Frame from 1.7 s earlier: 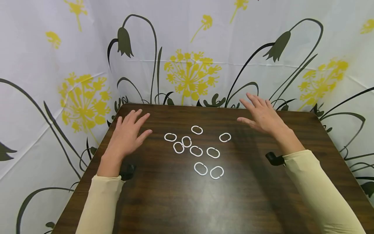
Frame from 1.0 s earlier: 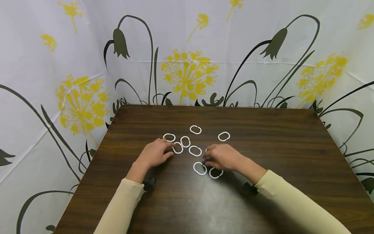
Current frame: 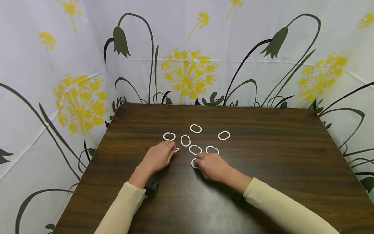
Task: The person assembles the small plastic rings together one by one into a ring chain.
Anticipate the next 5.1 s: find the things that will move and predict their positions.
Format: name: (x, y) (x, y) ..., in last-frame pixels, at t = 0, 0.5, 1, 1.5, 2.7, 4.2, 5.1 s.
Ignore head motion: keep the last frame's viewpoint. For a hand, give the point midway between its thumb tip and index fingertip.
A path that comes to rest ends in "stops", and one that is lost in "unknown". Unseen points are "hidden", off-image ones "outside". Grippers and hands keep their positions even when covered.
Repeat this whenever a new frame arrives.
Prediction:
white plastic ring: (176, 150) (181, 155) (184, 162) (186, 161) (170, 150) (169, 149) (171, 147)
white plastic ring: (196, 163) (188, 155) (188, 152) (185, 150) (170, 139) (171, 141) (173, 142)
white plastic ring: (169, 136) (169, 136) (169, 136) (169, 136) (169, 136) (173, 148) (175, 140)
left hand: (168, 151) (173, 149) (177, 155) (176, 151) (159, 140) stops
right hand: (192, 164) (183, 155) (183, 150) (182, 147) (164, 147) (167, 146) (171, 137)

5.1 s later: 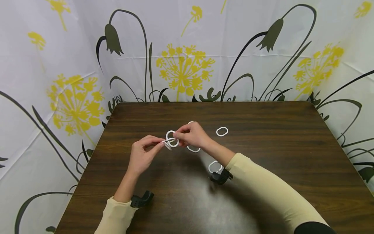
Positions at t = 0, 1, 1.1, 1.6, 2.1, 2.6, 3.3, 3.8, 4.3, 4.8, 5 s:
white plastic ring: (168, 146) (171, 147) (172, 147) (171, 148) (171, 149) (170, 150) (171, 151) (171, 152) (172, 153) (171, 154) (168, 155)
white plastic ring: (169, 140) (165, 143) (164, 143) (165, 143) (167, 144) (166, 145) (168, 145) (167, 147) stops
white plastic ring: (172, 138) (166, 135) (165, 134) (166, 136) (168, 137) (167, 137) (170, 137) (170, 139) stops
white plastic ring: (216, 168) (216, 168) (216, 168) (216, 168) (215, 168) (208, 160) (182, 133) (171, 135) (173, 136) (174, 135) (174, 133)
left hand: (157, 142) (155, 136) (154, 135) (155, 136) (157, 137) (156, 138) (159, 138) stops
right hand: (167, 136) (167, 138) (170, 140) (201, 159) (205, 165) (201, 156) (178, 130) (167, 132) (170, 134) (170, 133) (171, 130)

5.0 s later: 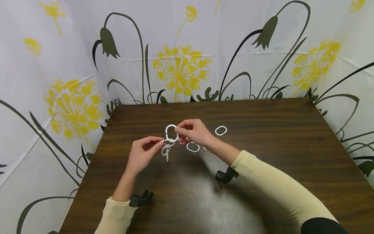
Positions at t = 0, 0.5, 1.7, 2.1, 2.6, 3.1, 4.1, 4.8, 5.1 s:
white plastic ring: (167, 156) (178, 154) (171, 156) (169, 156) (170, 156) stops
white plastic ring: (165, 150) (173, 150) (167, 152) (166, 151) (167, 151) (167, 151) stops
white plastic ring: (193, 147) (193, 147) (191, 152) (191, 153) (193, 145) (193, 132) (171, 131) (175, 130) (173, 125)
left hand: (157, 141) (158, 136) (152, 137) (152, 136) (151, 135) (152, 135) (157, 136) stops
right hand: (169, 131) (167, 134) (188, 157) (188, 154) (186, 147) (186, 132) (167, 128) (171, 128) (170, 126)

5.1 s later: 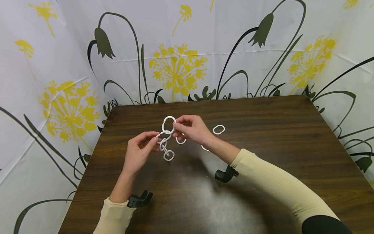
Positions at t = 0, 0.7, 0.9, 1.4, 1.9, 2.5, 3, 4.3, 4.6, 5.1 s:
white plastic ring: (165, 136) (163, 140) (163, 141) stops
white plastic ring: (169, 125) (163, 129) (163, 130) (163, 131) stops
white plastic ring: (181, 138) (181, 138) (181, 138) (181, 138) (180, 138) (185, 147) (185, 146) (176, 127) (173, 123) (167, 121)
right hand: (166, 126) (162, 131) (162, 132) (172, 139) (174, 148) (181, 151) (181, 148) (170, 125) (169, 120) (164, 119)

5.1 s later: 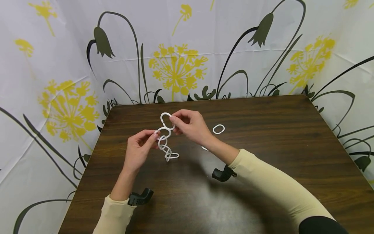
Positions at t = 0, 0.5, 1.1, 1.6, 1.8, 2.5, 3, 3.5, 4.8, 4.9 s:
white plastic ring: (168, 122) (164, 126) (165, 129) (168, 130) (167, 127) (165, 125) (163, 128) stops
right hand: (164, 119) (161, 123) (162, 126) (165, 126) (165, 124) (162, 125) (161, 129) (162, 131) (200, 150) (200, 149)

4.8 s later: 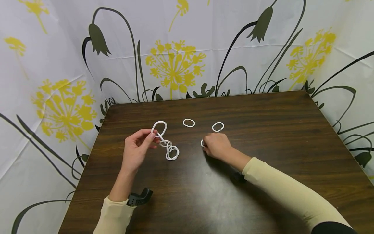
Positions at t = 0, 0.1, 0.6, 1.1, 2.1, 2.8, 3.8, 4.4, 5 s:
white plastic ring: (205, 144) (205, 144) (204, 144) (203, 141) (188, 133) (173, 132) (161, 126) (162, 128) (165, 128)
right hand: (199, 148) (199, 148) (200, 146) (199, 144) (182, 132) (169, 129) (159, 125) (160, 125) (162, 126)

